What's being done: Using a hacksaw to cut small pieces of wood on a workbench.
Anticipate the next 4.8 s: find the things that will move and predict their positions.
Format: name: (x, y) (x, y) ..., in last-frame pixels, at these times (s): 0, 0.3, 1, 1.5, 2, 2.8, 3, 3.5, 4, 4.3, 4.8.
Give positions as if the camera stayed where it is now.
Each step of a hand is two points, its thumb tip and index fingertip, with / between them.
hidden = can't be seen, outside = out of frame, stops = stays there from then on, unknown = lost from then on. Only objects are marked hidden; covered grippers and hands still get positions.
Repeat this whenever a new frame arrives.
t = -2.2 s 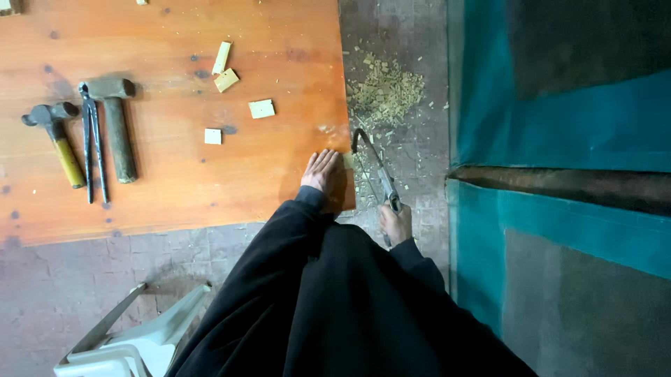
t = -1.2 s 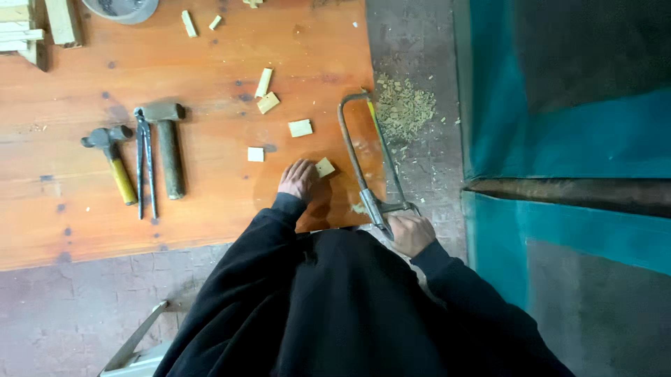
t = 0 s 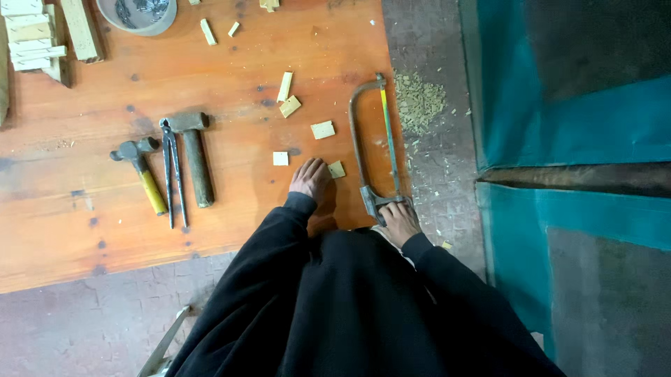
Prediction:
metal hacksaw: (377, 150) (377, 150) (377, 150) (377, 150) (411, 144) (460, 156) (461, 153) (463, 164) (466, 155) (456, 145) (460, 151)
small flat wood piece: (323, 130) (323, 130) (327, 129) (330, 135) (373, 158) (390, 164) (387, 163) (394, 158) (399, 164) stops
left hand: (329, 179)/(325, 163) (329, 182)/(325, 157) (338, 143)/(320, 112) (336, 149)/(324, 124) (364, 160)/(365, 151) (389, 183)/(372, 160) (398, 176)/(375, 157) (387, 167)/(387, 150) (394, 173)/(395, 154) (402, 176)/(401, 150) (399, 173)/(396, 159)
right hand: (379, 227)/(380, 212) (376, 223)/(379, 210) (373, 220)/(379, 209) (382, 220)/(383, 212) (413, 188)/(418, 205) (472, 186)/(474, 210) (474, 182)/(477, 204) (476, 191)/(478, 207) (478, 182)/(479, 205) (464, 174)/(468, 197) (471, 173)/(475, 197)

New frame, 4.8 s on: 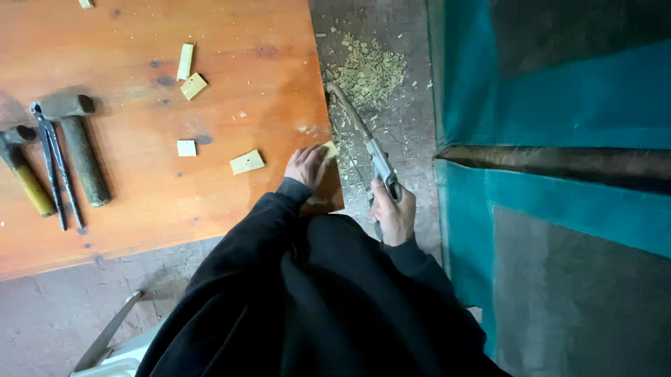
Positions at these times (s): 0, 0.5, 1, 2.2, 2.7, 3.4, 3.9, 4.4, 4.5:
small flat wood piece: (329, 151) (326, 152) (327, 150) (332, 151) (331, 147) (321, 135) (320, 136) (326, 154) (327, 154)
left hand: (328, 164)/(326, 148) (309, 151)/(304, 141) (326, 165)/(321, 140) (325, 164)/(315, 136) (328, 150)/(320, 139) (309, 155)/(302, 135) (314, 149)/(299, 123) (330, 171)/(320, 143) (331, 170)/(322, 141)
right hand: (375, 178)/(377, 205) (380, 184)/(382, 208) (370, 180)/(372, 208) (360, 180)/(361, 203) (367, 179)/(368, 202) (369, 179)/(371, 205) (368, 181)/(371, 207) (361, 181)/(365, 209) (359, 182)/(362, 205)

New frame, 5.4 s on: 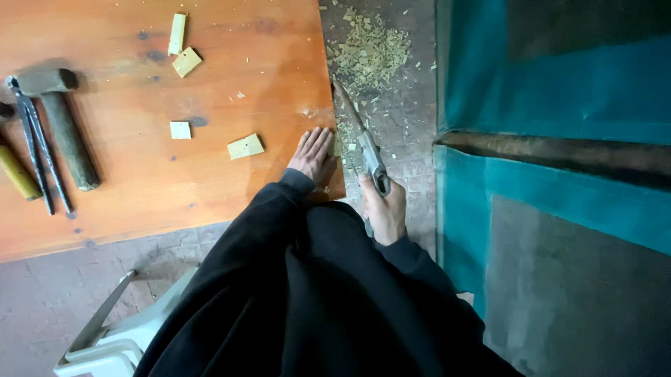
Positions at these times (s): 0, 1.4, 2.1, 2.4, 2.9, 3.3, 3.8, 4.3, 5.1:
metal hacksaw: (365, 136) (344, 103) (361, 121) (364, 126) (381, 149) (379, 152) (381, 165) (374, 170) (388, 168)
small flat wood piece: (335, 145) (333, 142) (334, 138) (333, 139) (314, 156) (299, 154) (297, 136) stops
small tan wood piece: (187, 62) (187, 62) (187, 62) (187, 62) (187, 62) (187, 62) (188, 58) (205, 63) (318, 136)
left hand: (338, 156)/(333, 133) (332, 153)/(335, 132) (336, 153)/(333, 131) (337, 154)/(333, 130) (311, 155)/(316, 138) (309, 158)/(298, 129) (206, 75)/(184, 54) (202, 65)/(205, 63) (309, 143)/(308, 134)
right hand: (362, 174)/(364, 200) (341, 138)/(343, 154) (356, 160)/(360, 181) (363, 157)/(366, 183) (389, 170)/(396, 201) (387, 172)/(395, 204) (390, 186)/(394, 216) (380, 187)/(385, 218) (396, 187)/(404, 213)

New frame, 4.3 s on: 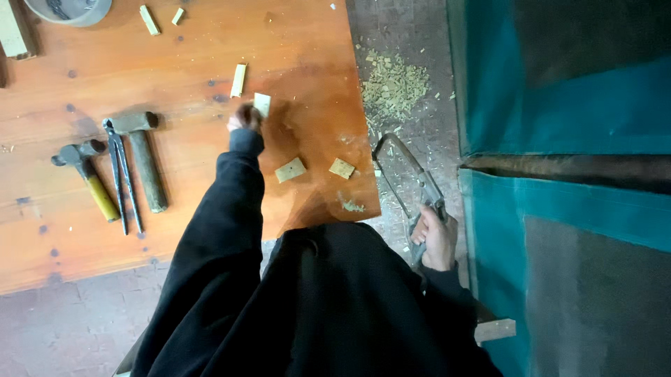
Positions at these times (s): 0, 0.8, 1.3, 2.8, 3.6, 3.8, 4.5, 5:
metal hacksaw: (413, 186) (425, 184) (436, 185) (430, 178) (412, 161) (408, 160) (396, 151) (381, 132)
small tan wood piece: (261, 105) (353, 162) (353, 160) (370, 164) stops
left hand: (255, 107)/(257, 105) (344, 170)/(343, 162) (348, 161)/(348, 148) (357, 164)/(362, 151) (369, 176)/(368, 163) stops
right hand: (419, 202)/(426, 228) (433, 201)/(443, 224) (444, 200)/(457, 227) (434, 201)/(443, 224) (409, 194)/(412, 214) (406, 195)/(410, 217) (397, 185)/(399, 207) (379, 163)/(379, 181)

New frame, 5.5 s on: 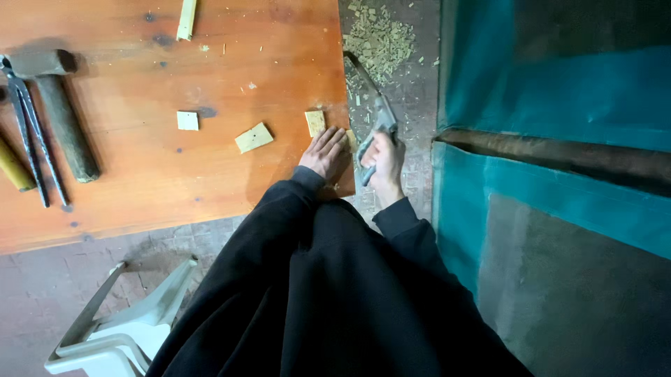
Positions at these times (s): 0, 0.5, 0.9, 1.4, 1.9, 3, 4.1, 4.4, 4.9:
metal hacksaw: (375, 108) (367, 106) (384, 103) (384, 126) (387, 145) (373, 104) (364, 93) (380, 100) (389, 133)
right hand: (374, 133)/(378, 151) (362, 135)/(363, 151) (385, 126)/(389, 149) (382, 165)/(384, 186) (387, 182)/(391, 207) (370, 116)/(375, 133) (361, 112)/(360, 125) (380, 126)/(385, 144) (389, 162)/(399, 192)

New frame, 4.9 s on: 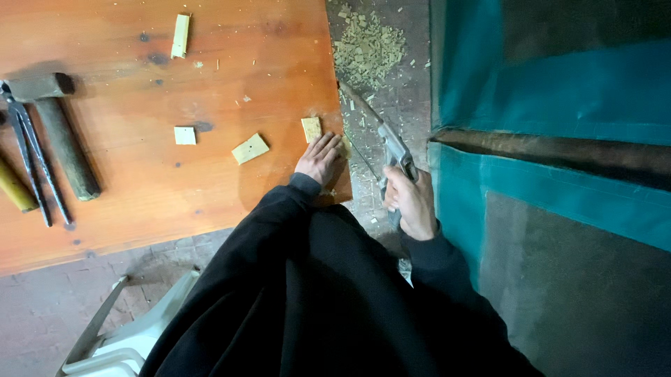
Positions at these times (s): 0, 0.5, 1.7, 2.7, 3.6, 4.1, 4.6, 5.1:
metal hacksaw: (382, 138) (386, 143) (373, 119) (366, 110) (369, 105) (374, 107) (362, 105) (370, 100)
right hand: (384, 166)/(395, 195) (390, 168)/(403, 197) (374, 138)/(381, 154) (363, 142)/(362, 160) (365, 127)/(370, 144) (377, 113)/(388, 127) (358, 130)/(362, 143) (369, 132)/(371, 147)

